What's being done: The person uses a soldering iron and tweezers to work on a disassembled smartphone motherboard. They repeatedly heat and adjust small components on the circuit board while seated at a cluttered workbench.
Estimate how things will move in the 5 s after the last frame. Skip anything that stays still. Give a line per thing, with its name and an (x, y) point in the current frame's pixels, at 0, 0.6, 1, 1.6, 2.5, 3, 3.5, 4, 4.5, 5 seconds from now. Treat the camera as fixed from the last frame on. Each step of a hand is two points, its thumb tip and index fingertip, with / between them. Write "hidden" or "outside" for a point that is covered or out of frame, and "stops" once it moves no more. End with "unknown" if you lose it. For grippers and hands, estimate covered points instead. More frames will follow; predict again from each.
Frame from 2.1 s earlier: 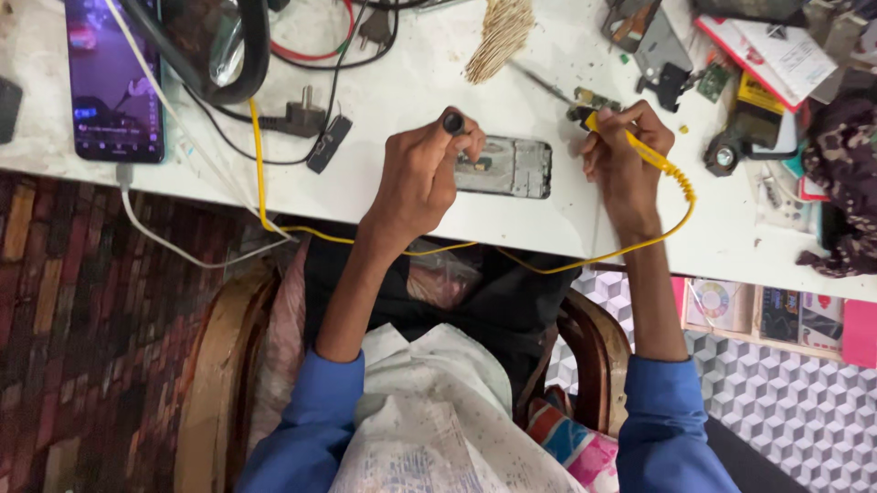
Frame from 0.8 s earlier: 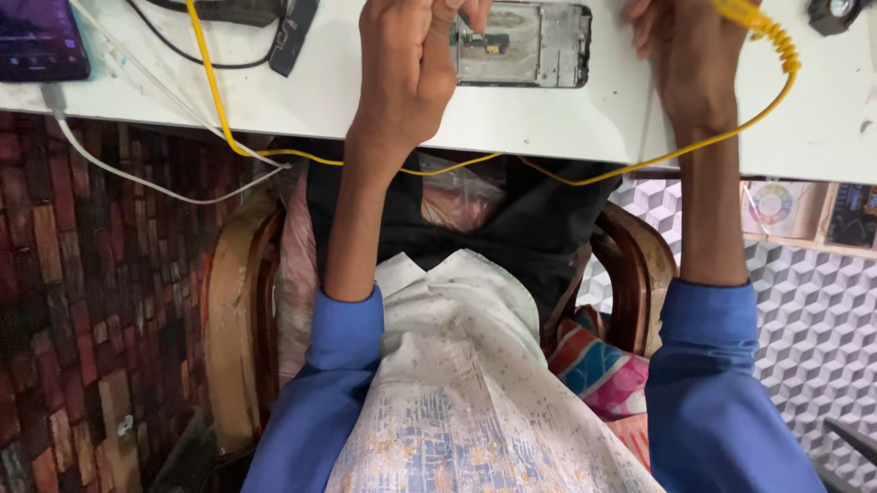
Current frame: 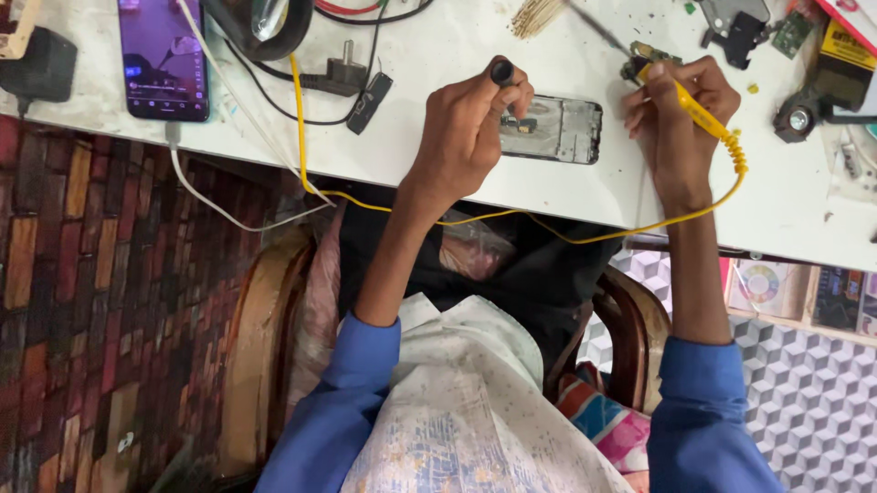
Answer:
yellow soldering iron: (650, 75) (642, 81) (642, 78) (642, 75) (666, 130) (669, 176) (654, 176) (652, 175) (643, 170) (645, 168)
black and green screwdriver: (503, 82) (503, 85) (498, 83) (488, 86) (485, 86) (490, 87) stops
right hand: (654, 70)/(656, 90) (652, 70)/(656, 85) (648, 68)/(653, 84) (636, 73)/(641, 83) (662, 147)/(680, 127) (708, 168)/(678, 178) (694, 169)/(663, 176) (691, 166)/(661, 174) (683, 161)/(655, 168) (683, 159)/(654, 167)

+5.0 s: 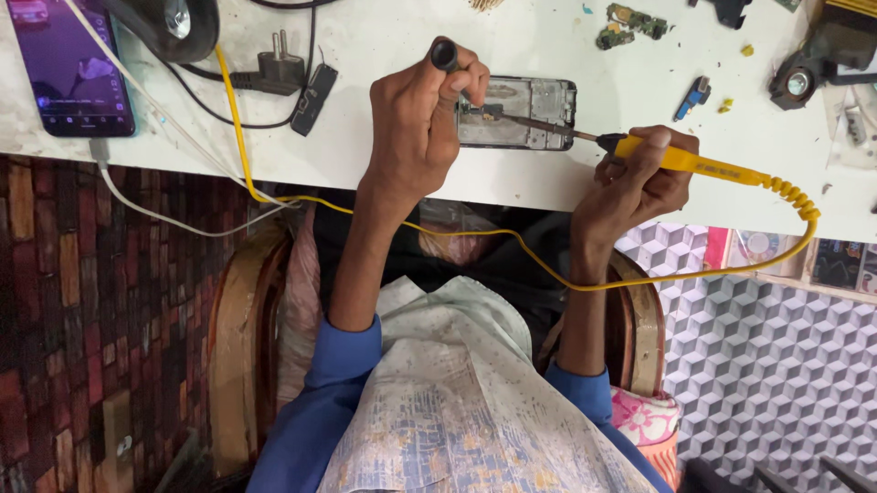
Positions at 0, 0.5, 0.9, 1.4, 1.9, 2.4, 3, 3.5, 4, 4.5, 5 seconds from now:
yellow soldering iron: (628, 147) (622, 149) (606, 148) (610, 150) (608, 149) (610, 146) (603, 145) stops
black and green screwdriver: (451, 67) (449, 64) (456, 55) (462, 52) (459, 53) (459, 53) (461, 55) (459, 57) (461, 55) stops
left hand: (454, 62)/(472, 81) (448, 61)/(465, 80) (459, 53)/(476, 31) (462, 55)/(473, 38) (462, 56)/(472, 29) (467, 52)/(477, 47) (470, 55)/(478, 52) (473, 55)/(479, 49) (473, 57)/(480, 52) (472, 53)/(475, 60) (471, 55)/(481, 50)
right hand: (668, 136)/(638, 144) (661, 139)/(633, 144) (637, 138)/(622, 139) (643, 141)/(623, 140) (639, 136)/(620, 139) (640, 136)/(623, 135) (634, 135)/(618, 134) stops

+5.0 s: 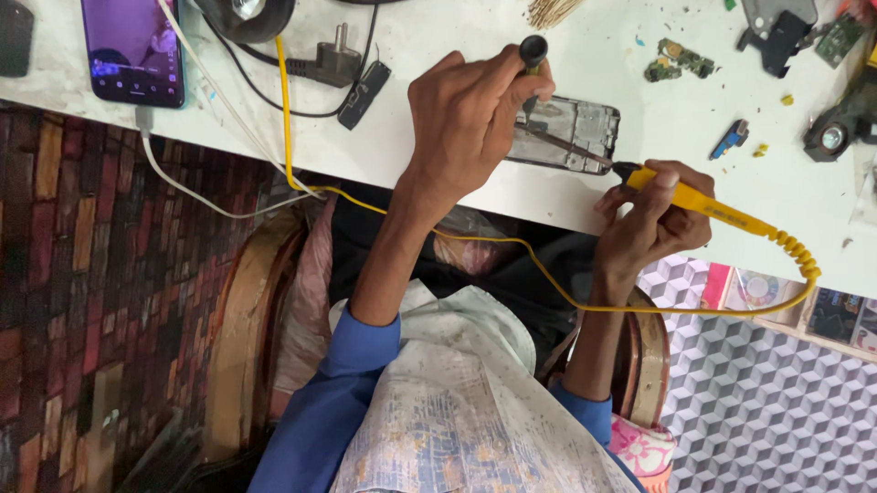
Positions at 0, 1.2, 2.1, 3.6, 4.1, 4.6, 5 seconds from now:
yellow soldering iron: (641, 178) (635, 157) (616, 139) (664, 173) (683, 187) (735, 165) (742, 172)
black and green screwdriver: (532, 67) (444, 89) (413, 87) (413, 87) (413, 87) (450, 63) (462, 94)
flat black plastic phone part: (363, 95) (363, 95) (363, 95) (363, 95) (363, 95) (363, 95) (317, 127)
left hand: (531, 72)/(542, 69) (434, 109)/(466, 91) (42, 93)/outside outside (435, 150)/(406, 101) (429, 111)/(446, 88) (446, 98)/(453, 85)
right hand: (674, 172)/(655, 170) (636, 138)/(632, 153) (621, 126)/(628, 139) (712, 168)/(680, 167) (730, 190)/(699, 181) (782, 172)/(750, 160) (791, 179)/(754, 170)

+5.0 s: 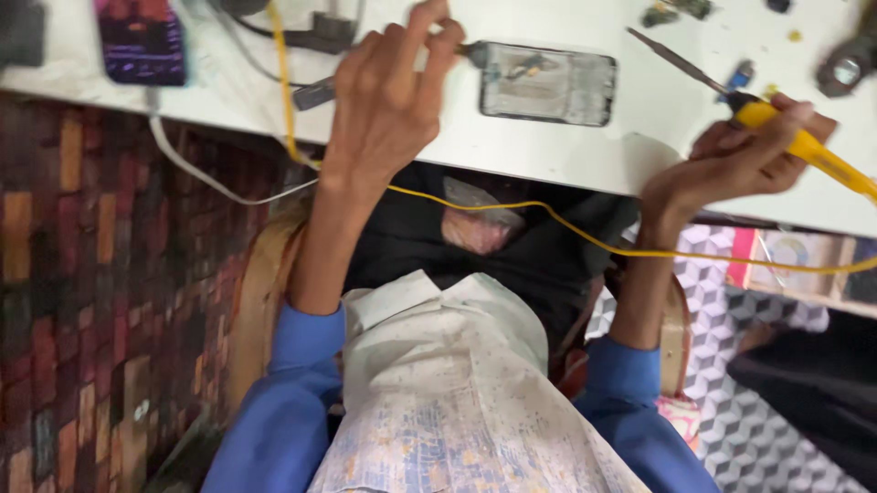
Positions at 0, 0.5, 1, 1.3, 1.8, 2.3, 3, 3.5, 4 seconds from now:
yellow soldering iron: (755, 114) (739, 118) (736, 119) (719, 123) (731, 124) (716, 129) (674, 111) (713, 115) (710, 117)
black and green screwdriver: (455, 48) (526, 30) (520, 37) (536, 49) (506, 76) (504, 59) (514, 56) (498, 91) (495, 57)
small circuit board: (522, 66) (529, 70) (535, 83) (535, 76) (530, 86) (525, 87) (530, 84) (533, 101) (524, 86)
left hand: (441, 57)/(446, 40) (526, 42)/(536, 20) (525, 50)/(538, 32) (535, 44)/(531, 52) (499, 78)/(509, 77) (508, 60)/(513, 63) (509, 57)/(528, 56) (500, 90)/(509, 96) (496, 58)/(510, 54)
right hand: (808, 114)/(769, 111) (795, 118)/(755, 116) (787, 120)/(751, 120) (769, 120)/(735, 122) (784, 121)/(746, 124) (764, 121)/(727, 129) (714, 91)/(695, 104) (755, 117)/(728, 111) (759, 118)/(728, 112)

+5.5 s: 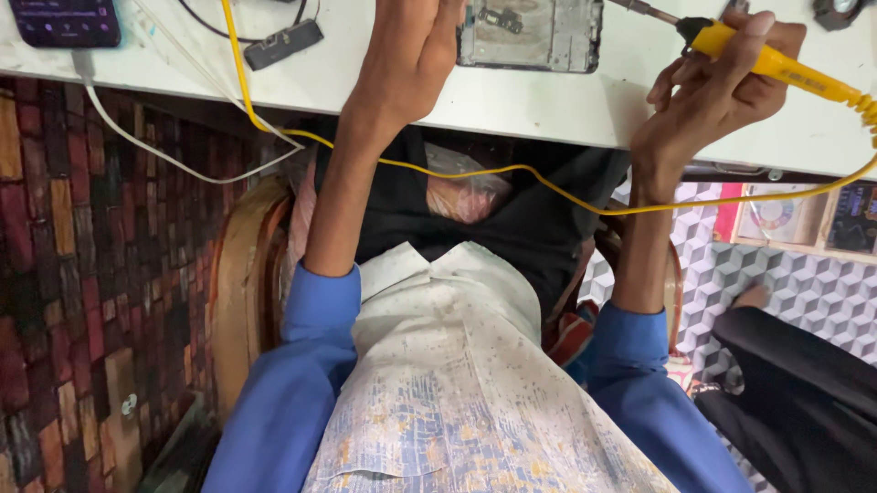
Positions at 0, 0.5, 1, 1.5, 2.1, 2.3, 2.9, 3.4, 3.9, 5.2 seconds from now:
yellow soldering iron: (713, 38) outside outside outside outside outside (699, 12) (709, 29) (715, 33) (678, 65)
right hand: (768, 31)/(723, 30) outside outside outside outside outside (684, 25)/(707, 4) (731, 31)/(724, 11) (762, 24)/(727, 23) (722, 40)/(692, 59)

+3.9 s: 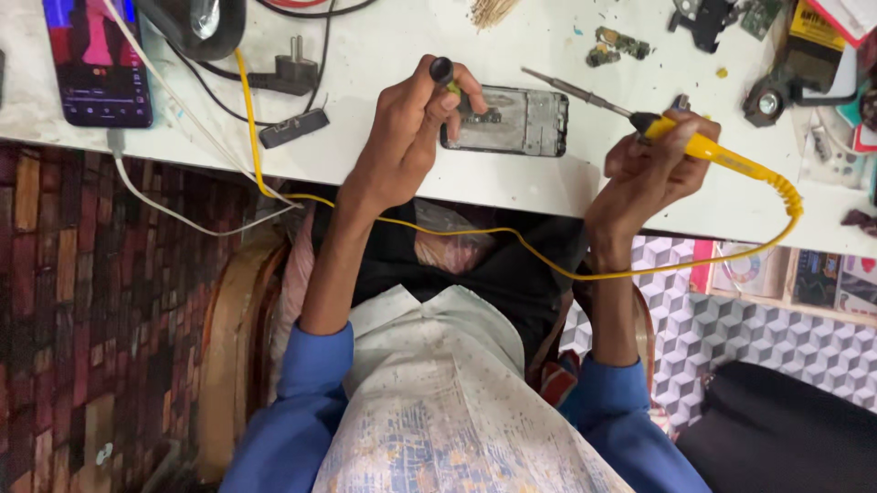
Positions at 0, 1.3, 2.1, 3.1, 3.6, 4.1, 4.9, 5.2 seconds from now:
yellow soldering iron: (660, 130) (632, 153) (633, 148) (619, 138) (609, 98) (618, 108) (600, 155) (577, 195)
black and green screwdriver: (452, 88) (456, 68) (475, 82) (476, 73) (478, 88) (473, 81) (468, 74) (469, 70)
left hand: (450, 91)/(471, 82) (454, 74)/(467, 61) (457, 106)/(483, 74) (460, 90)/(486, 44) (461, 99)/(472, 42) (460, 97)/(482, 49) (458, 84)/(483, 46) (455, 89)/(480, 57)
right hand: (696, 127)/(670, 122) (666, 137)/(644, 148) (667, 131)/(645, 141) (645, 111)/(638, 126) (609, 73)/(644, 54) (624, 74)/(631, 111) (597, 130)/(600, 165) (579, 164)/(588, 204)

